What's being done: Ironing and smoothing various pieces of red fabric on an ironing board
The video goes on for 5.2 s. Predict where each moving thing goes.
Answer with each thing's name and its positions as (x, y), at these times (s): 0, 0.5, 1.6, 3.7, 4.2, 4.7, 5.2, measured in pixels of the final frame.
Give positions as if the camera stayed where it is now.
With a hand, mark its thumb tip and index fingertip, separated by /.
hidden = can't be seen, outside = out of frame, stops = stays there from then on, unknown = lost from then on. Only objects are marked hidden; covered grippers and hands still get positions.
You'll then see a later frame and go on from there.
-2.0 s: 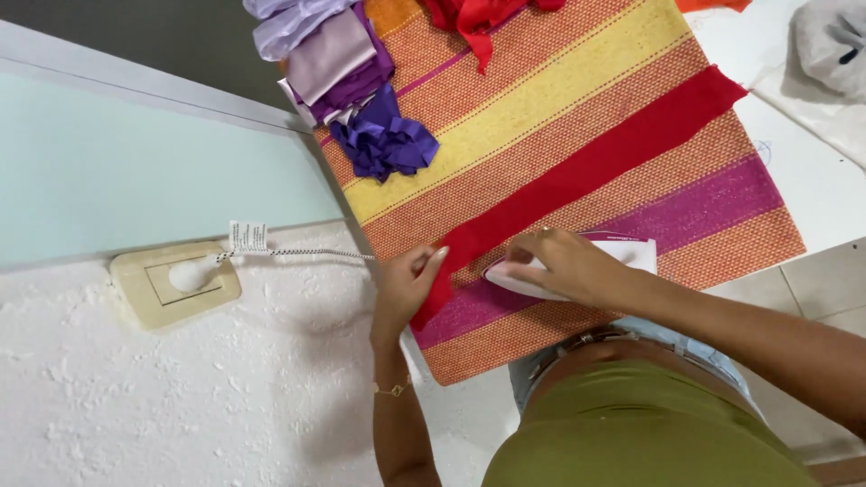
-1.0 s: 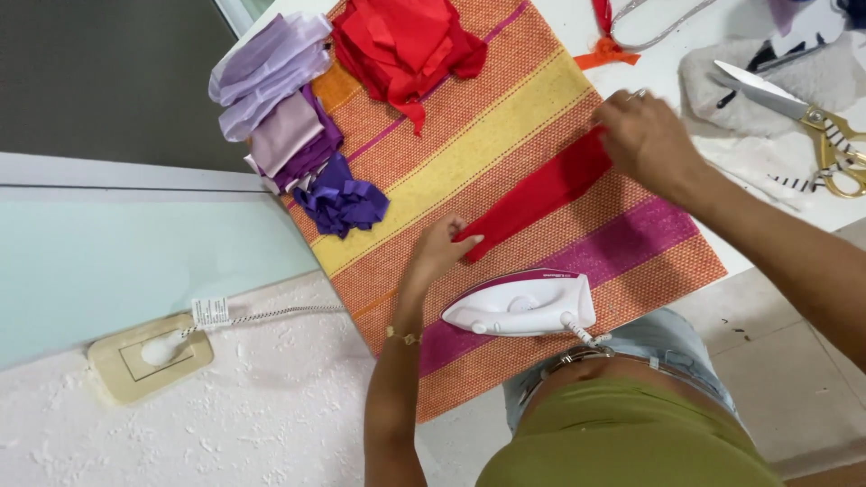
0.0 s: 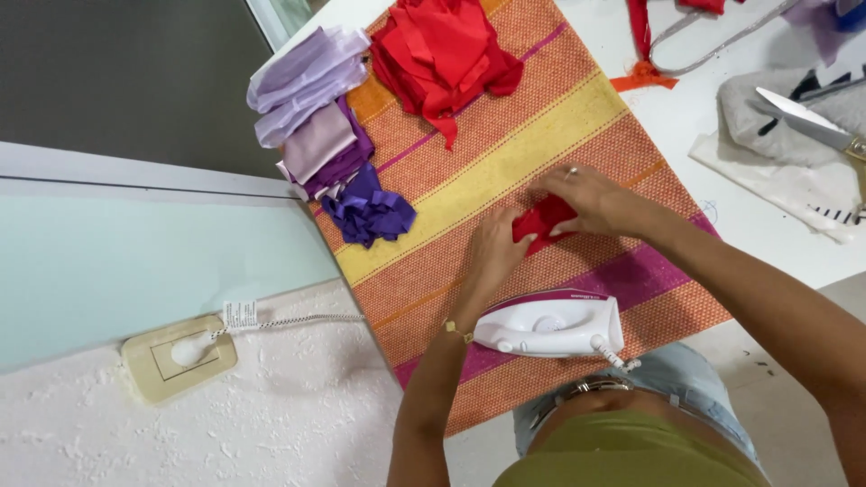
white and magenta iron: (552, 326) (552, 326) (552, 326) (552, 326) (552, 326) (547, 327) (566, 208)
narrow red fabric strip: (544, 221) (508, 10) (501, 7) stops
large angular red fabric piece: hidden hidden outside (504, 163) (522, 229) (504, 241) (504, 241)
left hand: (536, 238)/(522, 221) (456, 230)/(446, 211) outside (339, 314)/(348, 317) (443, 356)/(464, 333) (402, 356)/(404, 334) (442, 326)/(409, 316)
right hand: (552, 235)/(535, 189) (484, 8)/outside outside outside (729, 149)/(704, 113) (539, 366)/(541, 333) (534, 205)/(566, 203)

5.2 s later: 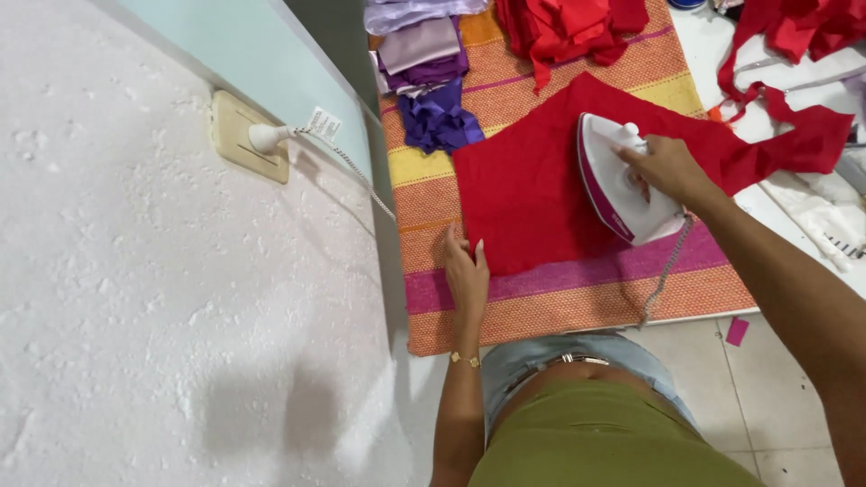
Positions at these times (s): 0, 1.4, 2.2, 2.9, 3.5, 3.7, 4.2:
white and magenta iron: (625, 183) (579, 157) (606, 134) (542, 165) (508, 206) (509, 239) (606, 207)
left hand: (481, 246)/(454, 227) (493, 199)/(496, 177) (521, 161)/(509, 134) (440, 190)/(422, 170) (411, 214)/(401, 198) (409, 215)/(401, 199) (407, 231)/(399, 215)
right hand: (615, 155)/(636, 169) (553, 127)/(577, 137) (585, 101)/(604, 116) (520, 134)/(542, 146) (485, 192)/(508, 190) (480, 231)/(506, 227) (588, 183)/(610, 200)

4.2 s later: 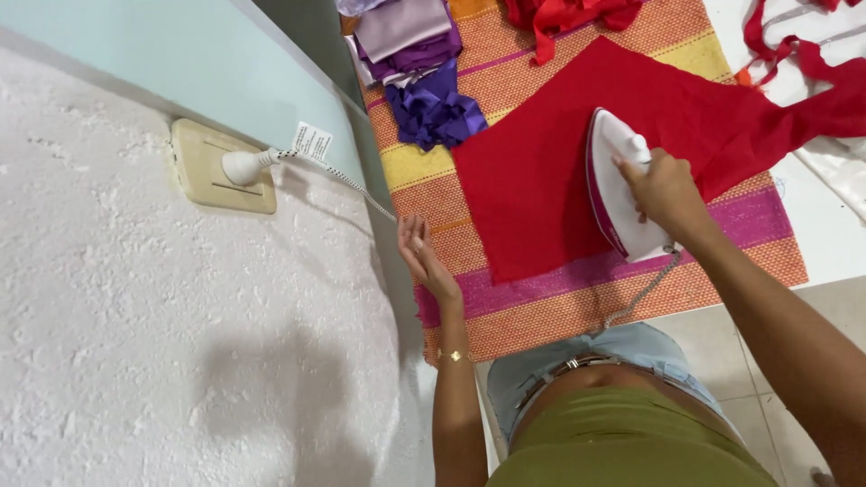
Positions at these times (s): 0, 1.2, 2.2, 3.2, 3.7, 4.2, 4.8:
white and magenta iron: (628, 187) (495, 227) (515, 229) (424, 214) (472, 211) stops
left hand: (413, 241)/(401, 221) (512, 252)/(472, 209) (523, 226)/(481, 194) (458, 236)/(434, 229) (689, 162)/(614, 92) (705, 138)/(643, 71) (528, 146)/(535, 119)
right hand: (609, 164)/(633, 179) (529, 216)/(503, 215) (580, 225)/(559, 223) (630, 233)/(611, 229) (739, 137)/(718, 79) (660, 142)/(659, 64) (764, 67)/(701, 64)

